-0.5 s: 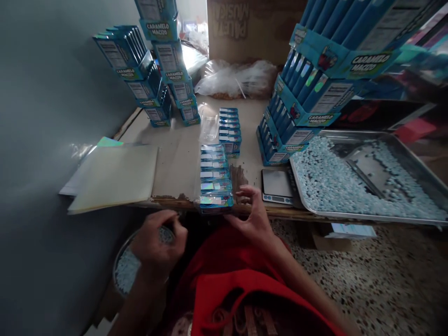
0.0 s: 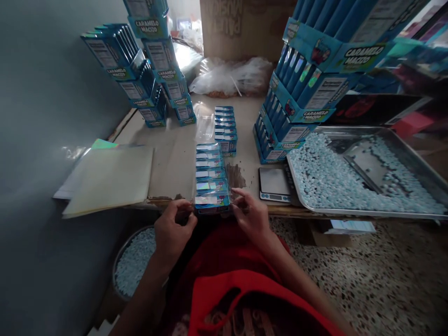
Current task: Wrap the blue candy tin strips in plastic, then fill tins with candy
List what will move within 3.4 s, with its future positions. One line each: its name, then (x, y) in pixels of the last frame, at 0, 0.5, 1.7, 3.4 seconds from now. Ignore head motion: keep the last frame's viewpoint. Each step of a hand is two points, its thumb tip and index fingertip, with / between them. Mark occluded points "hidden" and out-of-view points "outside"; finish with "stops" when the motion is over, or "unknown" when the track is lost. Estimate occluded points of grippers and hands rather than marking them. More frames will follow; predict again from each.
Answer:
left hand: (192, 214)/(189, 206) (222, 203)/(218, 186) (219, 203)/(216, 185) (195, 205)/(194, 201)
right hand: (235, 205)/(233, 192) (236, 192)/(232, 187) (223, 184)/(220, 186) (222, 186)/(227, 177)

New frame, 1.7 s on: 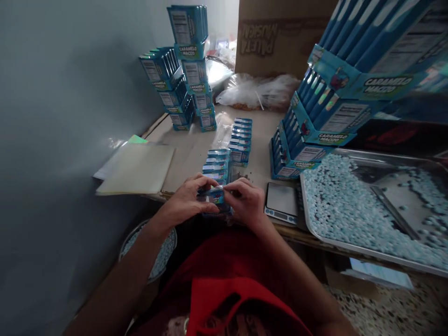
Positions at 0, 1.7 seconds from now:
left hand: (219, 207)/(220, 190) (198, 205)/(198, 201)
right hand: (226, 190)/(223, 192) (225, 192)/(232, 184)

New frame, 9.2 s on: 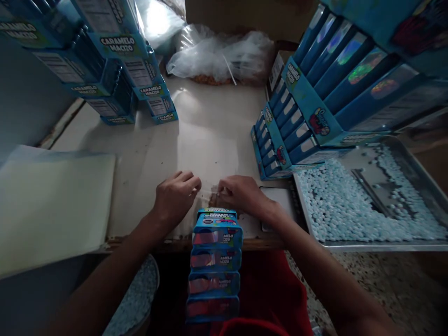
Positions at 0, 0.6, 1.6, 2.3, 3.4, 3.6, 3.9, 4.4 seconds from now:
blue candy tin strip: (215, 266) (215, 266) (208, 255) (209, 256) (214, 252) (214, 255) (211, 252) (204, 252)
clear plastic sleeve: (199, 154) (204, 157) (189, 155) (179, 161) (213, 156) (212, 161) (213, 165) (207, 167)
left hand: (193, 185)/(196, 191) (195, 206)/(197, 209) (177, 224)/(172, 221) (178, 231)/(176, 237) (192, 214)/(191, 214) (187, 220)/(190, 216) (188, 218)/(189, 213) (192, 222)/(193, 220)
right hand: (220, 193)/(222, 193) (245, 211)/(239, 215) (233, 228)/(225, 226) (229, 216)/(226, 217) (240, 211)/(234, 203) (240, 219)/(233, 212) (239, 218)/(239, 210) (235, 209)/(235, 217)

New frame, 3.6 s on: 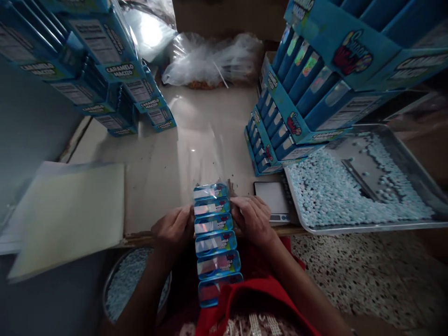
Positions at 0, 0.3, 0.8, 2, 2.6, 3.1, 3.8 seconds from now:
blue candy tin strip: (216, 244) (212, 241) (207, 243) (221, 246) (217, 249) (217, 238) (214, 235)
clear plastic sleeve: (206, 163) (208, 166) (203, 169) (214, 177) (215, 192) stops
left hand: (190, 216)/(192, 212) (191, 214)/(192, 209) (195, 218)/(196, 215) (197, 214)/(198, 216) (193, 245)/(196, 240) (198, 231)/(198, 226) (200, 235)/(202, 234)
right hand: (235, 211)/(228, 205) (235, 211)/(234, 204) (232, 204)/(232, 210) (238, 207)/(235, 210) (247, 236)/(246, 241) (243, 231)/(242, 226) (241, 233)/(243, 221)

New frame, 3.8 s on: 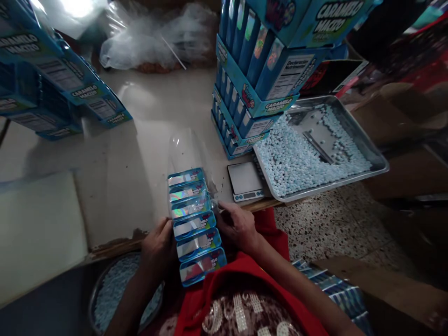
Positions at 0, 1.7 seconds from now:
clear plastic sleeve: (187, 182) (198, 224)
left hand: (177, 228)/(181, 228) (184, 285)/(180, 264)
right hand: (219, 217)/(219, 205) (234, 274)/(229, 252)

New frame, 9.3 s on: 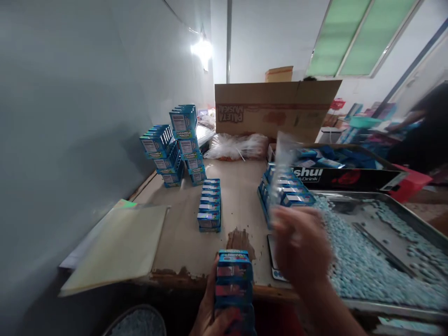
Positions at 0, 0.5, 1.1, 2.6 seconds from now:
blue candy tin strip: (237, 289) (241, 283) (241, 283) (238, 303)

